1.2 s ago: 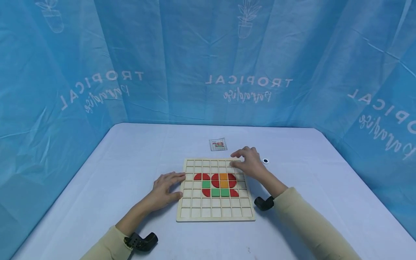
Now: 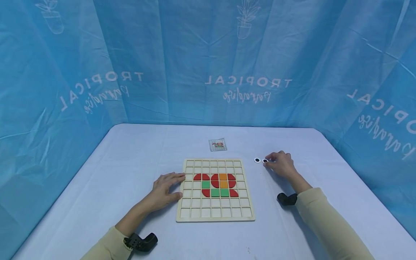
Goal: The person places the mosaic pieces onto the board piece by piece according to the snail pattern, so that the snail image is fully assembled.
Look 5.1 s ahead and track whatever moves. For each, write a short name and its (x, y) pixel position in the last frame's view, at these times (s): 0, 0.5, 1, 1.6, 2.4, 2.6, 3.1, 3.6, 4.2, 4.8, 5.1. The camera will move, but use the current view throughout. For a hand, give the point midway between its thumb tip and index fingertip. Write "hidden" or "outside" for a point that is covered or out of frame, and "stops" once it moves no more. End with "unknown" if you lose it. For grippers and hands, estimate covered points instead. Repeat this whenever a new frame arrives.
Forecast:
round white eye piece with black pupil: (265, 161) (251, 159) (221, 165) (207, 168) stops
round white eye piece with black pupil: (257, 160) (257, 160) (257, 160) (257, 160) (257, 160) (257, 160) (257, 160) (258, 160) (254, 159) (228, 164) (214, 169)
right hand: (260, 161) (245, 160) (216, 166) (202, 168) (209, 164) (222, 160) (249, 158) (253, 159) (249, 160) (223, 165) (209, 169)

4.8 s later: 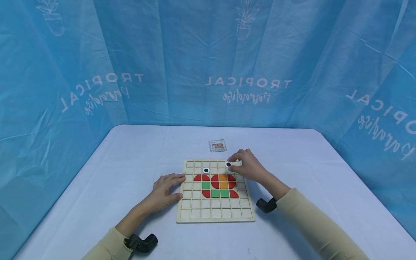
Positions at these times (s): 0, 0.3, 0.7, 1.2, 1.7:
round white eye piece with black pupil: (228, 165) (213, 170) (202, 168) (198, 168) (198, 171)
right hand: (223, 165) (209, 170) (197, 168) stops

